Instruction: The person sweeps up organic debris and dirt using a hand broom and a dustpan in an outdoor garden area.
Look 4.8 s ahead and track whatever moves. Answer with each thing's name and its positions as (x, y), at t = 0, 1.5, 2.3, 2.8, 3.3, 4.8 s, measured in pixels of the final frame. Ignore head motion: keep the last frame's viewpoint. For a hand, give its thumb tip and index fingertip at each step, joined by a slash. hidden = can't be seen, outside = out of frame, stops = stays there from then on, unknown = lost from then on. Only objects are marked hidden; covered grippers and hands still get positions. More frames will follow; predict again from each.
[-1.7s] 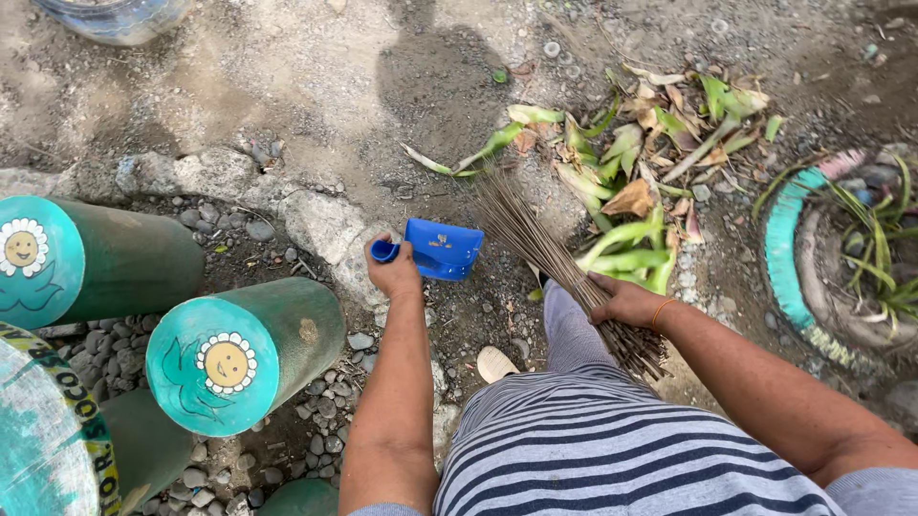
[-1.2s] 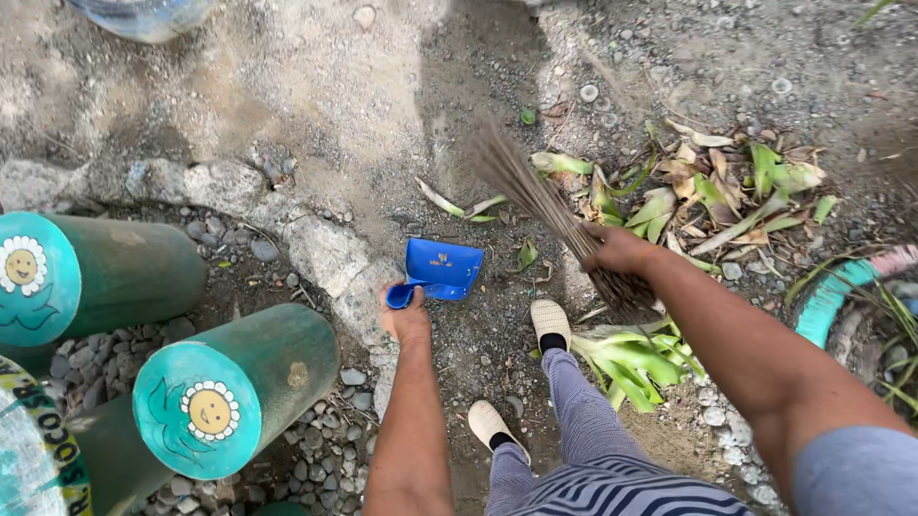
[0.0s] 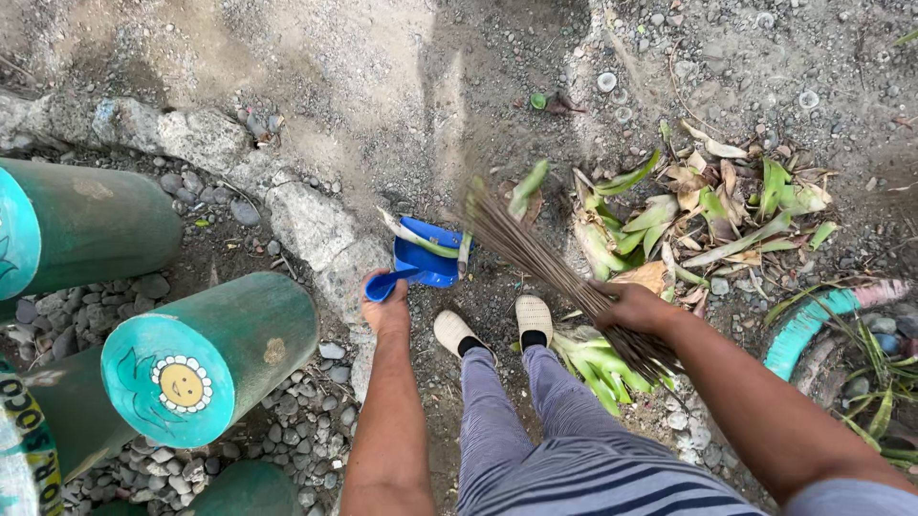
blue long-handled dustpan: (422, 259) (458, 166) (423, 237) (410, 267) (409, 277) (422, 261)
brown stick hand broom: (562, 280) (583, 196) (492, 142) (589, 221) (538, 256) (488, 178)
long green leaf with white tip: (419, 239) (445, 164) (402, 180) (402, 180) (402, 180) (416, 211)
thick green leaf stalk: (465, 247) (482, 141) (445, 163) (406, 241) (394, 265) (434, 257)
broad dry brown leaf: (528, 208) (461, 101) (461, 101) (461, 101) (393, 228) (415, 257)
short broad green leaf: (528, 186) (448, 152) (448, 152) (448, 152) (408, 199) (419, 209)
left hand: (402, 282)/(387, 274) (432, 178)/(414, 166) (403, 272)/(385, 274) (397, 300)/(381, 299) (401, 295)/(383, 299) (425, 286)/(411, 290)
right hand: (599, 327)/(588, 281) (604, 246)/(602, 208) (547, 176)/(538, 162) (625, 258)/(615, 213) (602, 299)/(578, 247) (546, 193)/(529, 177)

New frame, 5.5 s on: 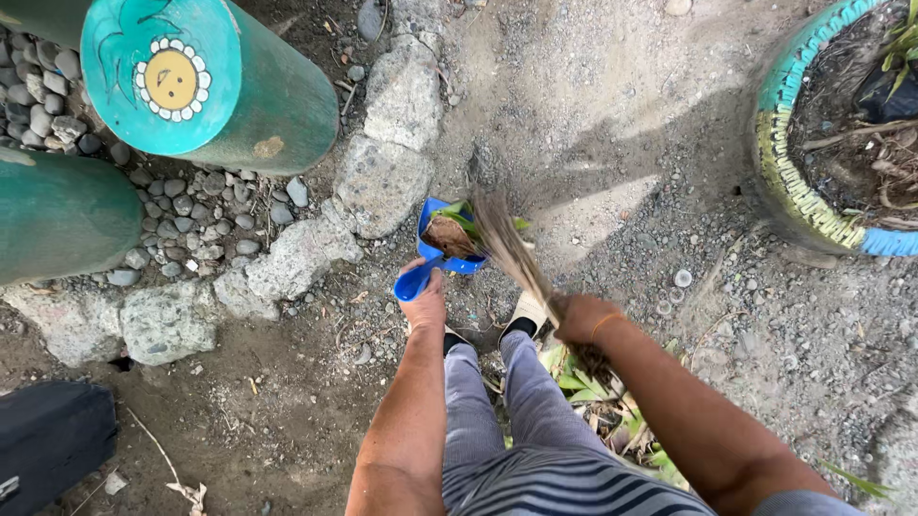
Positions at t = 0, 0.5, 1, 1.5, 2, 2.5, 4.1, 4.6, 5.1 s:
blue long-handled dustpan: (446, 247) (356, 320) (133, 444) outside outside outside hidden hidden hidden
brown stick hand broom: (528, 275) (444, 346) (260, 380) outside outside outside outside outside outside
long green leaf with white tip: (459, 209) (350, 265) (145, 353) outside outside hidden hidden hidden hidden
broad dry brown leaf: (450, 236) (365, 306) (190, 386) outside outside hidden outside stops
short broad green leaf: (514, 224) (420, 279) (152, 351) outside outside hidden hidden hidden hidden
left hand: (437, 270)/(422, 262) (314, 372)/(297, 368) outside outside outside outside unknown
right hand: (561, 338)/(553, 298) (535, 399)/(503, 358) (371, 382)/(308, 353) (69, 422)/outside outside outside outside outside outside

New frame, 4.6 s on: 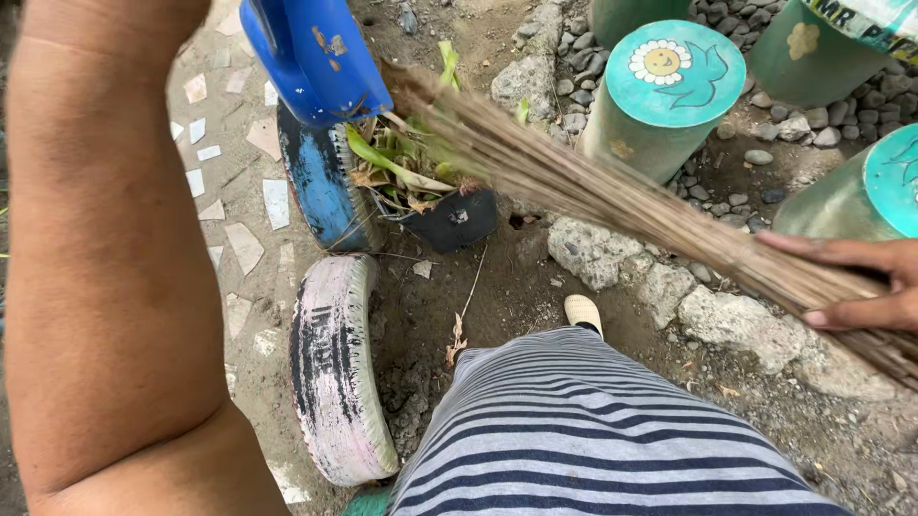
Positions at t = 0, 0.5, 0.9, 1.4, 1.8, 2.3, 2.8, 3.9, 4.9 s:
blue long-handled dustpan: hidden hidden (587, 83) (527, 138) (521, 152) (525, 158) (525, 173) (510, 281) (507, 363)
brown stick hand broom: (653, 222) (738, 123) (616, 91) (536, 81) (615, 78) (581, 94) (619, 87) (619, 225) (574, 256)
small pale green leaf piece: (522, 112) (522, 112) (522, 112) (522, 112) (522, 112) (518, 132) (521, 199) (506, 288) (490, 379)
thin twig with dried tip: (462, 321) (462, 321) (462, 321) (462, 321) (462, 321) (462, 321) (462, 321) (462, 321) (479, 357)
right hand: (791, 319)/(768, 242) (819, 212)/(819, 145) (653, 128)/(649, 99) (563, 93)/(559, 89) (686, 69)/(647, 69) (609, 105)/(603, 108) (668, 88)/(643, 85) (674, 230)/(644, 214) (625, 227)/(586, 228)

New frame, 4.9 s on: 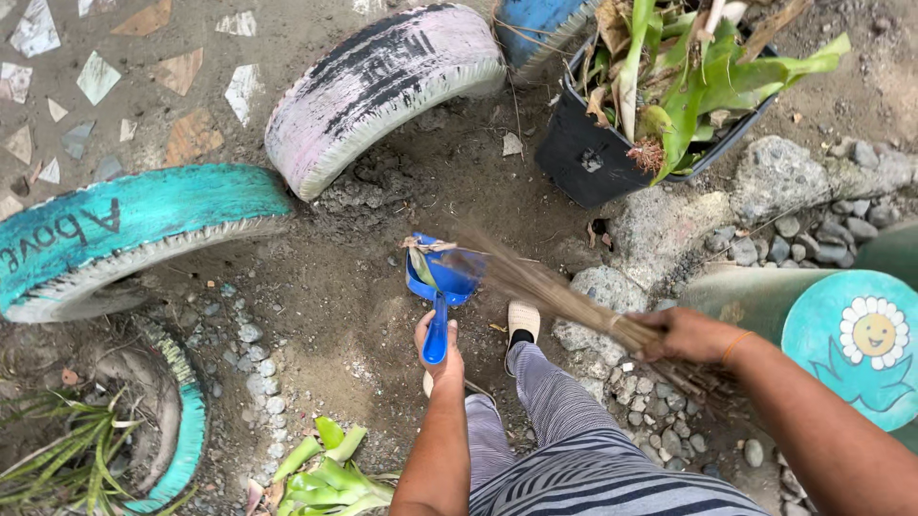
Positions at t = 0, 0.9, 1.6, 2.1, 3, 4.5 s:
blue long-handled dustpan: (442, 278) (345, 361) (344, 362) (378, 233) outside (868, 221)
brown stick hand broom: (585, 312) (497, 333) (462, 423) (606, 355) (831, 323) outside
small pale green leaf piece: (420, 264) (341, 344) (330, 329) (362, 91) hidden hidden
thin twig with dried tip: (438, 247) (373, 298) (362, 341) (426, 148) hidden hidden
left hand: (455, 322)/(433, 314) (370, 402)/(349, 396) (350, 418)/(334, 408) (359, 393)/(333, 377) (717, 193)/(801, 174) (774, 171)/(861, 132)
right hand: (640, 360)/(623, 316) (531, 378)/(528, 340) (528, 500)/(511, 432) outside/(702, 447) (831, 507)/(868, 420) outside

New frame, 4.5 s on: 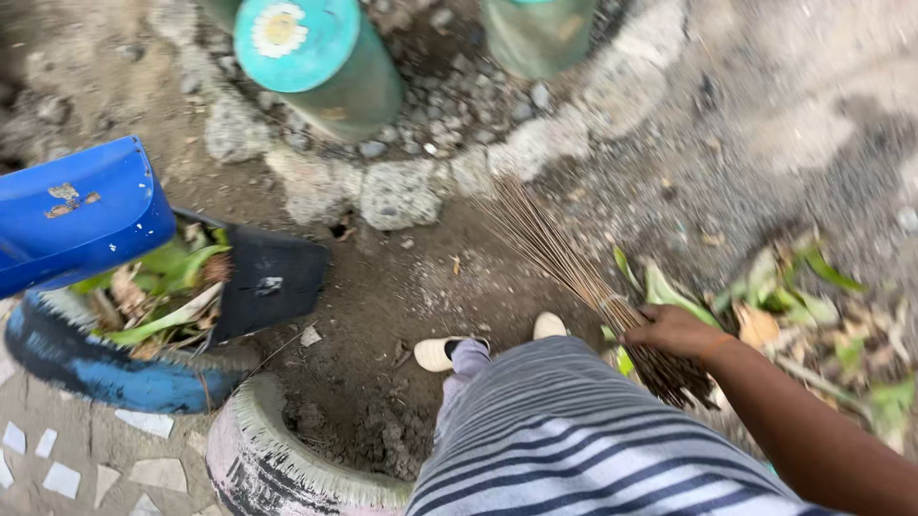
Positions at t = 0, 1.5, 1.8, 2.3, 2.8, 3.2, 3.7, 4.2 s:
blue long-handled dustpan: (75, 218) (546, 217) (578, 197) (587, 190) (597, 184) (597, 180) (546, 204) (529, 217)
brown stick hand broom: (591, 290) (636, 317) (741, 256) (678, 276) (725, 183) (722, 244) (641, 213) (701, 271)
left hand: (82, 277)/(13, 274) (530, 212)/(522, 198) (541, 195)/(536, 181) (559, 191)/(556, 178) (561, 191)/(557, 178) (559, 204)/(555, 188) (528, 232)/(523, 217) (529, 250)/(531, 236)
right hand: (627, 340)/(635, 318) (654, 383)/(670, 367) (719, 289)/(729, 293) (710, 324)/(706, 305) (724, 229)/(730, 225) (760, 295)/(755, 271) (648, 263)/(661, 243) (702, 315)/(720, 286)

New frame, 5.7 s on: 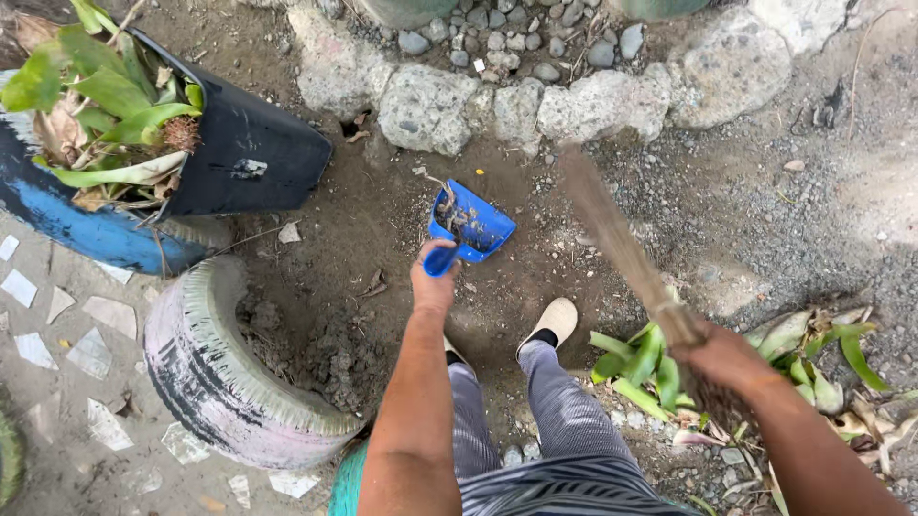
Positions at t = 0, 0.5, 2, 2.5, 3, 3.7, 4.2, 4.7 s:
blue long-handled dustpan: (468, 226) (446, 227) (296, 262) (294, 254) (321, 257) (336, 205) (330, 221) (392, 283)
brown stick hand broom: (645, 284) (530, 300) (421, 310) (426, 294) (436, 263) (378, 90) (352, 121) (330, 178)
left hand: (457, 263)/(452, 245) (441, 263)/(435, 247) (301, 270)/(291, 259) (307, 275)/(297, 263) (323, 289)/(307, 279) (338, 250)/(318, 254) (363, 254)/(346, 254) (452, 308)/(440, 324)
right hand: (657, 353)/(677, 312) (547, 370)/(563, 333) (464, 376)/(469, 318) (483, 334)/(468, 285) (497, 285)/(477, 245) (432, 112)/(413, 87) (421, 65)/(385, 71) (372, 158)/(353, 155)

